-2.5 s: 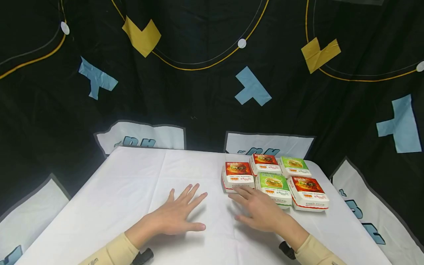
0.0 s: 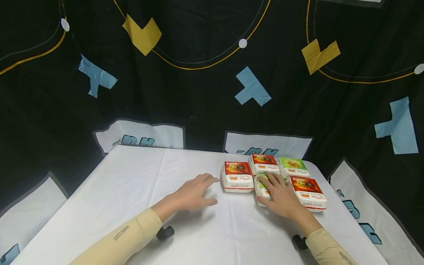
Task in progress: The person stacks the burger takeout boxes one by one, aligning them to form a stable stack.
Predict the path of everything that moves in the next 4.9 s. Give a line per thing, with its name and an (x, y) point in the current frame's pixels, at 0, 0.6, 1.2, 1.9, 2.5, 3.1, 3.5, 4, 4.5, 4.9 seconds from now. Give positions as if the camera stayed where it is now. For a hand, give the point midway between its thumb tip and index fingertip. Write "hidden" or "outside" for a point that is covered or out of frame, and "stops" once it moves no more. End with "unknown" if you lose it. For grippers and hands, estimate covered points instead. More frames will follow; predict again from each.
red and white burger box: (237, 176) (237, 176) (237, 176) (239, 176) (239, 176) (238, 178) (236, 179) (233, 180) (229, 181) (225, 182)
left hand: (213, 189) (220, 178) (227, 174) (233, 174) (233, 176) (231, 176) (229, 177) (227, 179) (224, 180) (220, 181)

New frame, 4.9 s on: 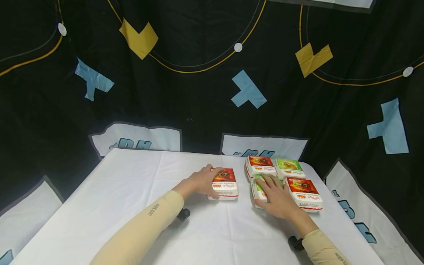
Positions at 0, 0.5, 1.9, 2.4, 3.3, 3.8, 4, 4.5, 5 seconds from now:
red and white burger box: (223, 183) (219, 184) (211, 184) stops
green and white burger box: (268, 191) (268, 191) (268, 191) (268, 192) (265, 194) (258, 194) (255, 193) (249, 192) (245, 190)
left hand: (217, 183) (214, 183) (205, 183) stops

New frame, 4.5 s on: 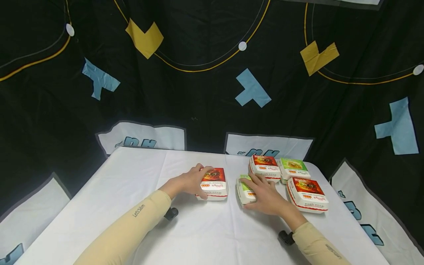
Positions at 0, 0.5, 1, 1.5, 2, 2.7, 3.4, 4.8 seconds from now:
green and white burger box: (253, 191) (249, 189) (248, 189) (246, 189) (247, 187) (244, 182) (241, 177) (231, 173)
right hand: (236, 191) (232, 189) (231, 190) (231, 190) (231, 186) (229, 182) (226, 177) (217, 175)

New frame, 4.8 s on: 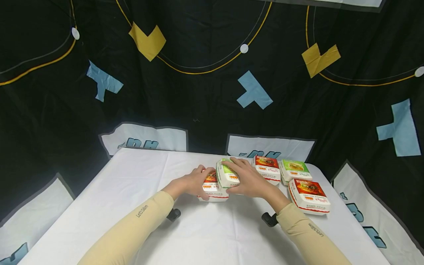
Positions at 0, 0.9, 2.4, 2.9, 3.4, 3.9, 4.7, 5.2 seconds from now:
green and white burger box: (233, 174) (230, 173) (223, 172) (222, 173) (220, 173) (218, 171) stops
right hand: (219, 176) (216, 175) (207, 175) (209, 175) (208, 175) stops

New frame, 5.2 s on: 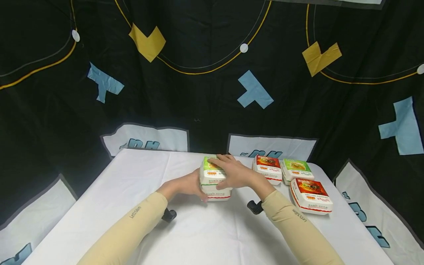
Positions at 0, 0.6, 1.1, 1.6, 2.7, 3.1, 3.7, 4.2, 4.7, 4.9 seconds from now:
left hand: (208, 184) (205, 183) (204, 183) (204, 183) (205, 177) (201, 168) (205, 169) stops

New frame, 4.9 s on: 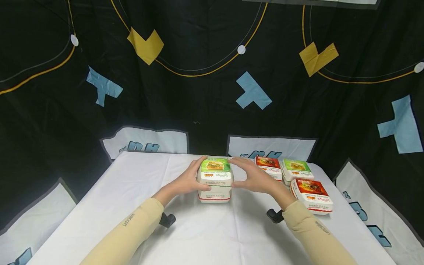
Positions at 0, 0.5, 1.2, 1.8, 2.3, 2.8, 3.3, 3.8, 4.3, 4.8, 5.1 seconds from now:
right hand: (224, 173) (238, 176) (258, 184) (273, 185) (280, 187) (287, 190) (290, 196) (293, 199) (293, 199) stops

